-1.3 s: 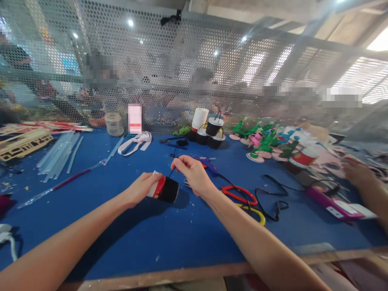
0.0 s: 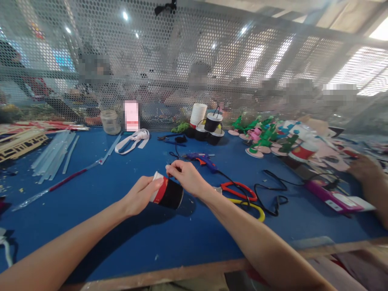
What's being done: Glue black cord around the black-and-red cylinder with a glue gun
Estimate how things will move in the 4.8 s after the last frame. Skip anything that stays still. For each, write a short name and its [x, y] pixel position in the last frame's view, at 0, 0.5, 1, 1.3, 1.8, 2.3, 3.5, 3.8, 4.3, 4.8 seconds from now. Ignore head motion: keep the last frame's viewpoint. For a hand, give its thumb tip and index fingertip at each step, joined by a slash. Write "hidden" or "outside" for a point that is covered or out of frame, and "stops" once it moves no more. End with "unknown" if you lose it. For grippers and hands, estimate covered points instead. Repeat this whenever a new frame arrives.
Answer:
black-and-red paper cup: [168, 192] [167, 192] [155, 178] [154, 178] [157, 178] [155, 178] [161, 188] [159, 184] stops
blue hot glue gun: [202, 159] [202, 159] [202, 159] [202, 159] [202, 159] [202, 159] [202, 159] [199, 157] [194, 164] [184, 179]
thin black cord: [170, 168] [171, 165] [174, 155] [169, 156] stops
left hand: [163, 178]/[154, 193] [163, 179]/[154, 194] [151, 164]/[152, 175] [149, 164]/[150, 171] [151, 165]/[155, 171] [153, 164]/[155, 174] [161, 172]/[157, 189] [159, 169]/[155, 188] [157, 168]/[152, 184] [157, 167]/[154, 183]
right hand: [166, 166]/[169, 175] [164, 170]/[169, 180] [167, 163]/[161, 171] [156, 188]/[157, 165] [157, 185]/[159, 166] [160, 176]/[159, 168] [197, 152]/[194, 151] [199, 158]/[200, 156] [190, 174]/[190, 176] [184, 187]/[191, 194]

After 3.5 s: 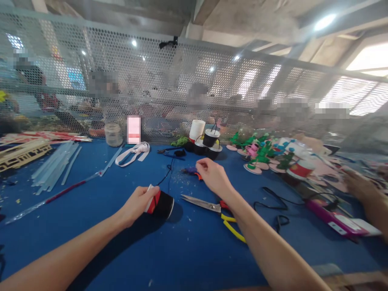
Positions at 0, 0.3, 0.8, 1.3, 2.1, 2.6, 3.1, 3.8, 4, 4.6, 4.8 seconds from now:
black-and-red paper cup: [160, 203] [158, 198] [157, 195] [156, 196] [155, 195] [155, 195] [158, 196] stops
blue hot glue gun: [194, 172] [198, 172] [192, 181] [181, 194] [176, 198] [176, 201] [179, 199] [178, 200] [180, 200] stops
right hand: [197, 167]/[194, 166] [199, 172]/[200, 170] [189, 189]/[189, 191] [183, 203]/[190, 210] [184, 206]/[188, 211] [185, 209]/[187, 213] [186, 207]/[192, 213] stops

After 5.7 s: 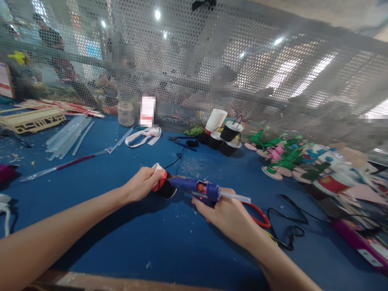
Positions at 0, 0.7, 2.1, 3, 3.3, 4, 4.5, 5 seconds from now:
blue hot glue gun: [199, 190] [196, 193] [200, 188] [202, 182] [203, 184] [203, 186] [212, 175] [216, 163]
left hand: [165, 170]/[160, 186] [164, 169]/[158, 186] [165, 169]/[155, 187] [166, 172]/[155, 190] [166, 172]/[154, 189] [166, 172]/[152, 187] stops
right hand: [196, 198]/[202, 208] [197, 200]/[202, 207] [196, 197]/[200, 205] [196, 191]/[198, 198] [196, 192]/[199, 202] [197, 194]/[201, 205] [201, 186]/[203, 190] [211, 164]/[217, 172]

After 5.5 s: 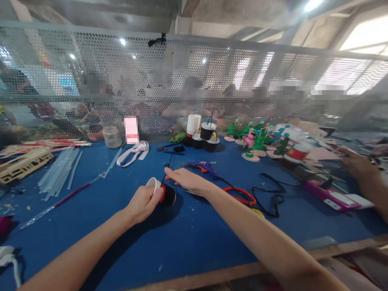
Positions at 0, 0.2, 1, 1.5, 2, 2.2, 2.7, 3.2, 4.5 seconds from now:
black-and-red paper cup: [163, 193] [165, 194] [167, 202] [173, 202] [173, 201] [173, 201] [173, 203] [171, 202] [168, 199]
thin black cord: [167, 171] [165, 174] [178, 171] [177, 171] [174, 174] [173, 174] [171, 171] stops
left hand: [162, 189]/[154, 204] [164, 191]/[156, 206] [166, 187]/[164, 197] [170, 191]/[164, 205] [170, 194]/[158, 208] [169, 195]/[157, 210] [166, 198]/[154, 211] [162, 195]/[153, 210] [168, 187]/[166, 199]
right hand: [167, 169]/[168, 180] [163, 171]/[163, 175] [183, 159]/[182, 164] [179, 163]/[180, 168] [174, 170]/[175, 175] [173, 171]/[174, 176] [169, 181]/[169, 186] [165, 188]/[167, 191] [191, 162]/[192, 168]

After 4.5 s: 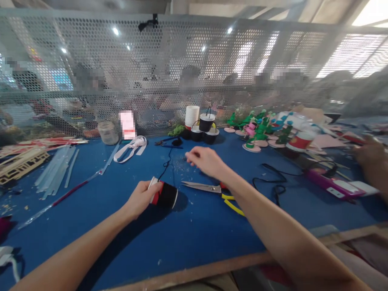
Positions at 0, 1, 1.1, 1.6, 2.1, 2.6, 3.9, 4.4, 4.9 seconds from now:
black-and-red paper cup: [164, 194] [160, 189] [161, 189] [158, 188] [160, 188] [161, 189] [162, 190] [163, 190] [160, 189]
blue hot glue gun: hidden [188, 173] [187, 179] [182, 188] [181, 194] [183, 185] [186, 177] [188, 178] [182, 193]
left hand: [164, 182]/[163, 194] [158, 177]/[156, 192] [157, 178]/[156, 192] [157, 178]/[157, 191] [157, 178]/[158, 192] [158, 178]/[158, 192] [158, 183]/[152, 200] [159, 182]/[151, 198] [158, 179]/[157, 195]
right hand: [188, 155]/[188, 161] [186, 185]/[191, 189] [185, 190]/[194, 196] [186, 194]/[191, 200] [186, 198]/[188, 202] [188, 191]/[192, 197] [188, 188]/[196, 196] [190, 190]/[200, 198] [188, 199]/[189, 205]

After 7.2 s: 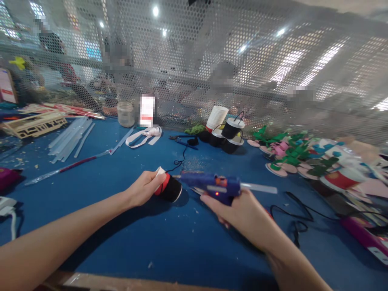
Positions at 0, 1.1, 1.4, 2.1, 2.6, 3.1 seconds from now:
black-and-red paper cup: [169, 186] [174, 195] [174, 196] [178, 205] stops
blue hot glue gun: [214, 184] [223, 170] stops
thin black cord: [179, 162] [182, 166] [190, 173] [189, 172] [187, 167] [187, 166]
left hand: [167, 173]/[160, 190] [173, 194]/[162, 206] [173, 181]/[162, 198] [177, 191]/[162, 206] [175, 194]/[158, 207] [174, 194]/[157, 207]
right hand: [204, 195]/[206, 199] [176, 171]/[171, 177] [191, 166]/[189, 175] [189, 167]/[188, 178] [179, 173]/[181, 185] [178, 175]/[181, 187]

